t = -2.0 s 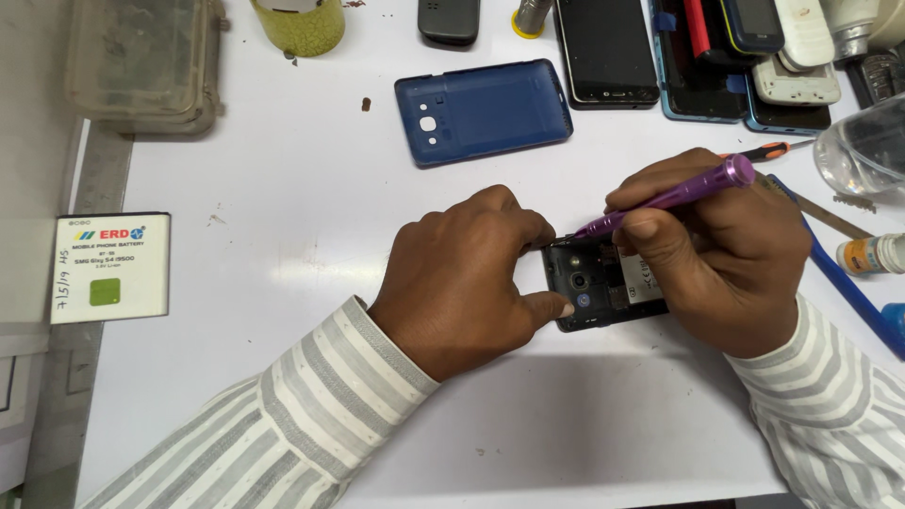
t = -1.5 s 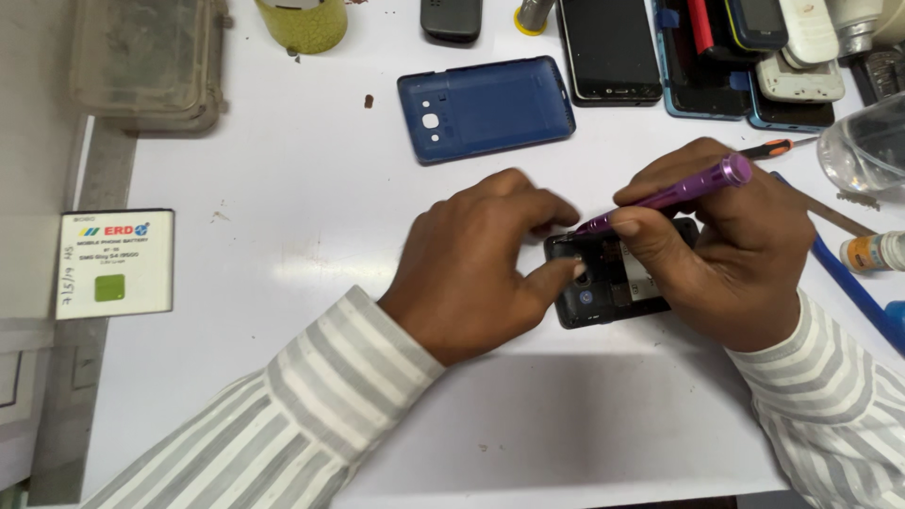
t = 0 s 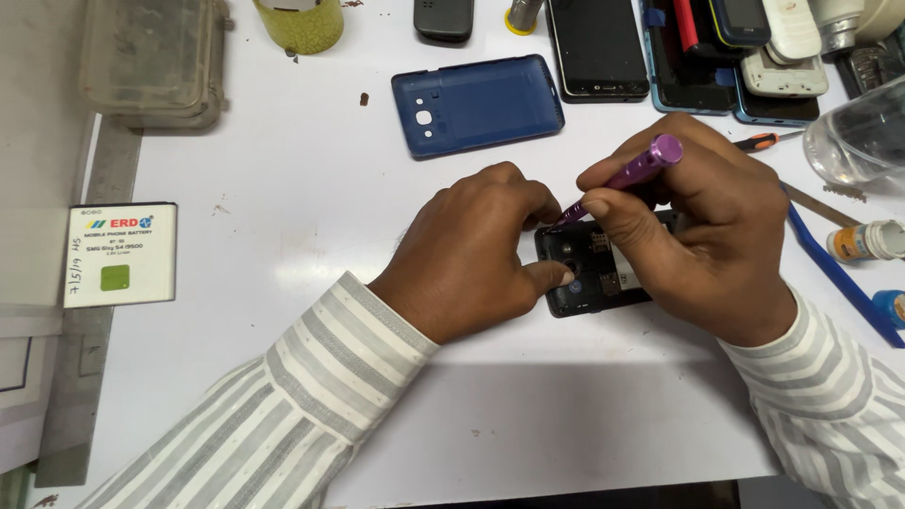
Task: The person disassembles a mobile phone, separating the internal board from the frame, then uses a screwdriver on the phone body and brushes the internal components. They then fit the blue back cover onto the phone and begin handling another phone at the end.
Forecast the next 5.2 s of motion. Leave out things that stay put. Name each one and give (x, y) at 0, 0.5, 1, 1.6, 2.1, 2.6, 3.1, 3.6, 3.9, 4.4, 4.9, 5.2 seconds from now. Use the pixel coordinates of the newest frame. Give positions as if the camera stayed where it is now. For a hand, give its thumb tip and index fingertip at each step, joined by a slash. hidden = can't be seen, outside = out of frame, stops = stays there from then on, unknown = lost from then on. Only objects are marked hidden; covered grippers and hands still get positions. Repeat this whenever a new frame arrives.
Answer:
black phone with back removed: (611, 264) (600, 276) (614, 263) (614, 263) (615, 264) (612, 279) (615, 276) (617, 268) (623, 259) (608, 267) (583, 246) (567, 250)
purple screwdriver: (611, 188) (616, 194) (610, 187) (607, 194) (596, 201) hidden hidden hidden (647, 161) (594, 177) (603, 167) (616, 170)
left hand: (561, 283)/(547, 227) (575, 243)/(561, 221) (575, 239)/(564, 223) (571, 297)/(536, 225) (572, 295)/(536, 228) (570, 295)/(536, 242) (574, 294)/(542, 246) (574, 293)/(535, 245) (583, 324)/(533, 234) (550, 325)/(529, 236) (524, 284)/(535, 186) (517, 298)/(514, 193)
right hand: (592, 192)/(597, 182) (569, 205)/(599, 196) (638, 179)/(636, 117) (630, 187)/(680, 145) (603, 194)/(621, 173) (639, 222)/(597, 186) (643, 208)/(631, 188) (633, 220)/(643, 203) (644, 175)/(657, 156) (583, 196)/(584, 175) (591, 188)/(591, 168) (627, 162)/(623, 143)

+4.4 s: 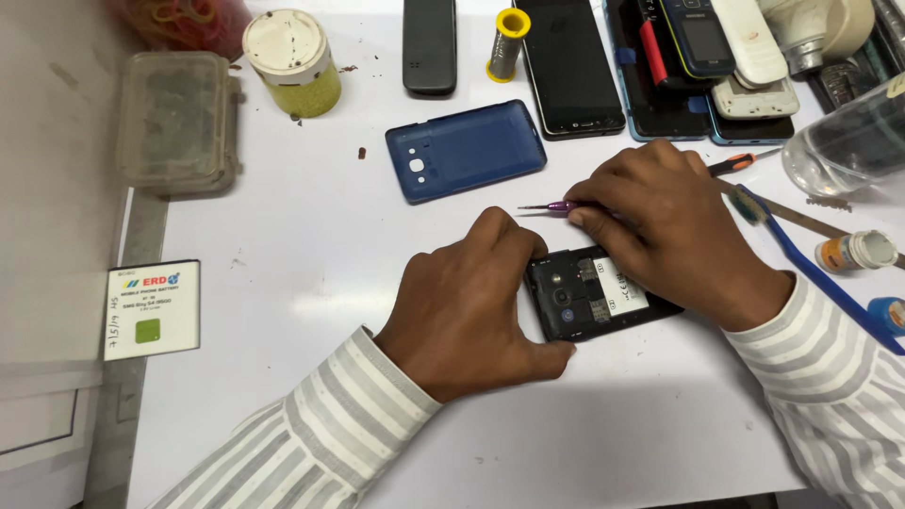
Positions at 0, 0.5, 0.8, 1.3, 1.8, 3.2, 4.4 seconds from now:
black phone with back removed: (605, 288) (579, 270) (565, 275) (566, 287) (572, 302) (602, 332) (598, 339)
purple screwdriver: (580, 208) (588, 197) (601, 200) stops
blue toothbrush: (812, 271) (812, 271) (812, 271) (802, 252) (728, 255) (678, 284) (723, 328)
left hand: (553, 348)/(527, 263) (524, 310)/(529, 216) (519, 324)/(510, 223) (520, 341)/(506, 243) (515, 338)/(509, 223) (549, 359)/(549, 208) (540, 374)/(549, 273)
right hand: (577, 221)/(576, 201) (585, 212)/(584, 194) (617, 187)/(612, 168) (777, 237)/(784, 212) (702, 256)/(693, 231) (648, 294)/(618, 257) (720, 341)/(701, 310)

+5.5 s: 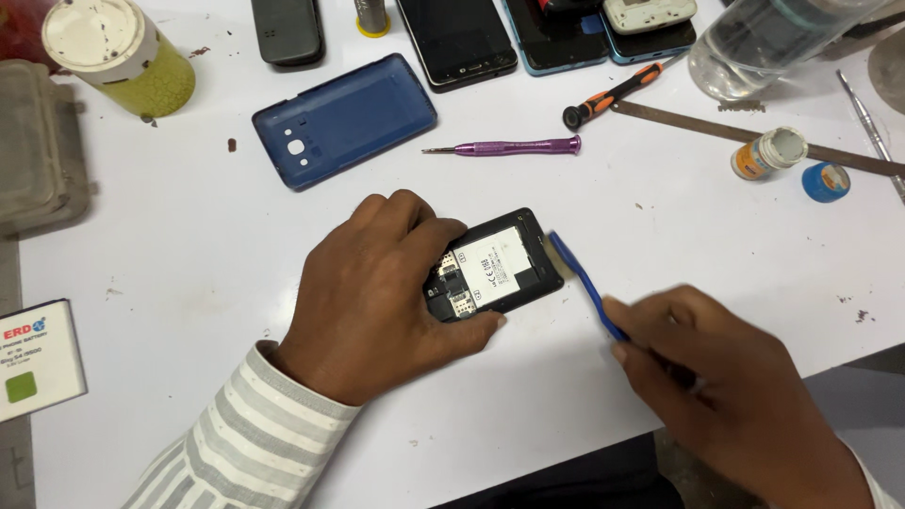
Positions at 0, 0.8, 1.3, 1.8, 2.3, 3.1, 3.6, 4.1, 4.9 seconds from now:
black phone with back removed: (489, 269) (488, 268) (496, 270) (498, 270) (498, 269) (481, 262) (462, 250) (461, 240) (473, 237)
blue toothbrush: (617, 331) (611, 329) (682, 302) (598, 298) (663, 267) (574, 331) (599, 311) (594, 311) (578, 273)
left hand: (486, 326)/(454, 244) (485, 325)/(455, 245) (474, 303)/(465, 230) (481, 305)/(475, 229) (479, 291)/(460, 243) (481, 284)/(449, 205) (478, 260)/(461, 175) (476, 252)/(431, 199) (483, 272)/(446, 197)
right hand: (624, 359)/(607, 310) (614, 355)/(599, 304) (693, 317)/(679, 294) (588, 310)/(580, 291) (664, 280)/(652, 257) (574, 347)/(551, 327) (606, 331)/(581, 305) (595, 322)/(580, 299) (586, 283)/(576, 266)

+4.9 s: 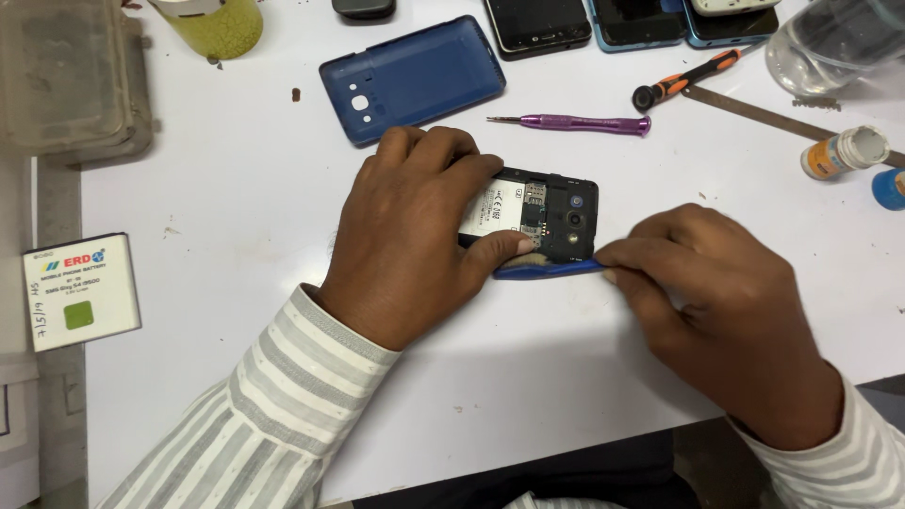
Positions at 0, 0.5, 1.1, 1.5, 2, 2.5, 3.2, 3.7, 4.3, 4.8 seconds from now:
black phone with back removed: (518, 215) (520, 214) (538, 222) (543, 220) (540, 216) stops
blue toothbrush: (619, 262) (660, 266) (662, 289) (631, 257) (649, 270) (616, 258) (614, 256) (636, 245) (638, 245) (616, 238)
left hand: (523, 252)/(494, 172) (517, 251)/(492, 177) (544, 287)/(498, 195) (541, 288)/(502, 205) (537, 280)/(497, 202) (540, 286)/(499, 202) (540, 285)/(499, 203) (535, 284)/(495, 203) (530, 280)/(493, 204) (535, 284)/(500, 198)
right hand: (626, 273)/(618, 255) (658, 276)/(652, 252) (664, 315)/(649, 254) (650, 305)/(607, 239) (661, 308)/(614, 239) (617, 283)/(580, 227) (621, 286)/(587, 232) (641, 272)/(617, 228) (647, 274)/(630, 232) (625, 274)/(611, 229)

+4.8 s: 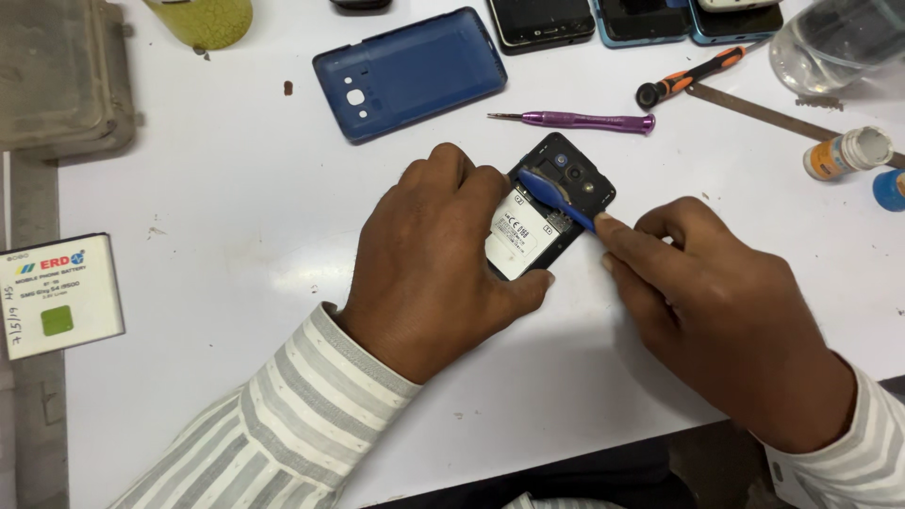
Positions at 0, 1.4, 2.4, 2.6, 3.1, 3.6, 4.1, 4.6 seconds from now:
black phone with back removed: (534, 216) (533, 217) (533, 217) (531, 217) (531, 217) (534, 217) (529, 215) (515, 209)
blue toothbrush: (615, 238) (606, 251) (622, 285) (629, 275) (611, 243) (621, 249) (608, 268) (671, 173)
left hand: (534, 284)/(499, 197) (531, 286)/(496, 199) (529, 284)/(496, 198) (528, 287)/(493, 200) (530, 288)/(495, 199) (531, 282)/(497, 198) (529, 281)/(493, 198) (511, 269)/(466, 190)
right hand: (624, 275)/(610, 228) (615, 278)/(599, 234) (622, 306)/(600, 264) (629, 298)/(612, 253) (619, 273)/(607, 231) (629, 278)/(613, 234) (607, 285)/(588, 255) (672, 188)/(670, 159)

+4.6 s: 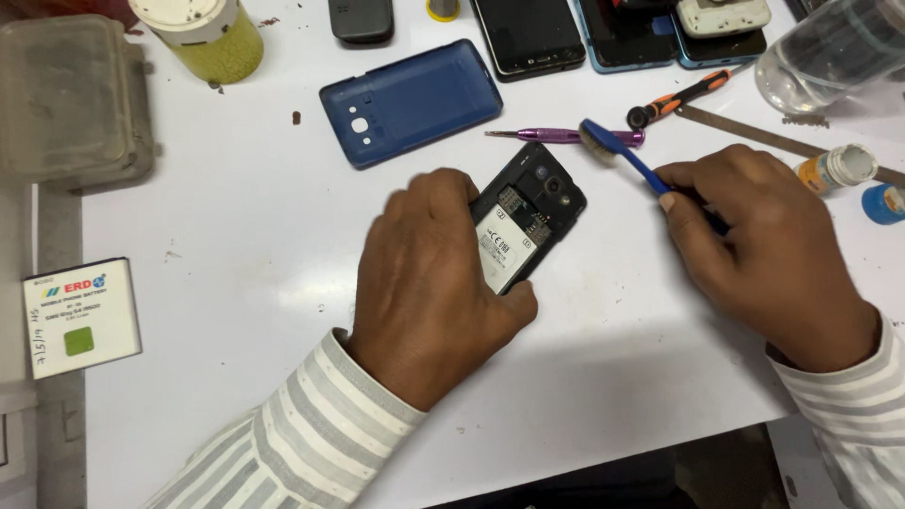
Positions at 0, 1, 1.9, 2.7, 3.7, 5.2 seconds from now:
black phone with back removed: (515, 226) (526, 203) (518, 266) (565, 318) (544, 291) (551, 303)
blue toothbrush: (665, 189) (681, 202) stops
left hand: (512, 285)/(467, 209) (484, 221)/(503, 204) (460, 217)/(488, 218) (541, 262)/(561, 261) (566, 304)/(564, 262) (525, 263)/(528, 231)
right hand: (667, 204)/(665, 176) (574, 220)/(552, 224) (566, 275)/(542, 274) (621, 245)/(588, 276) (610, 267)/(577, 237) (581, 263)/(553, 231)

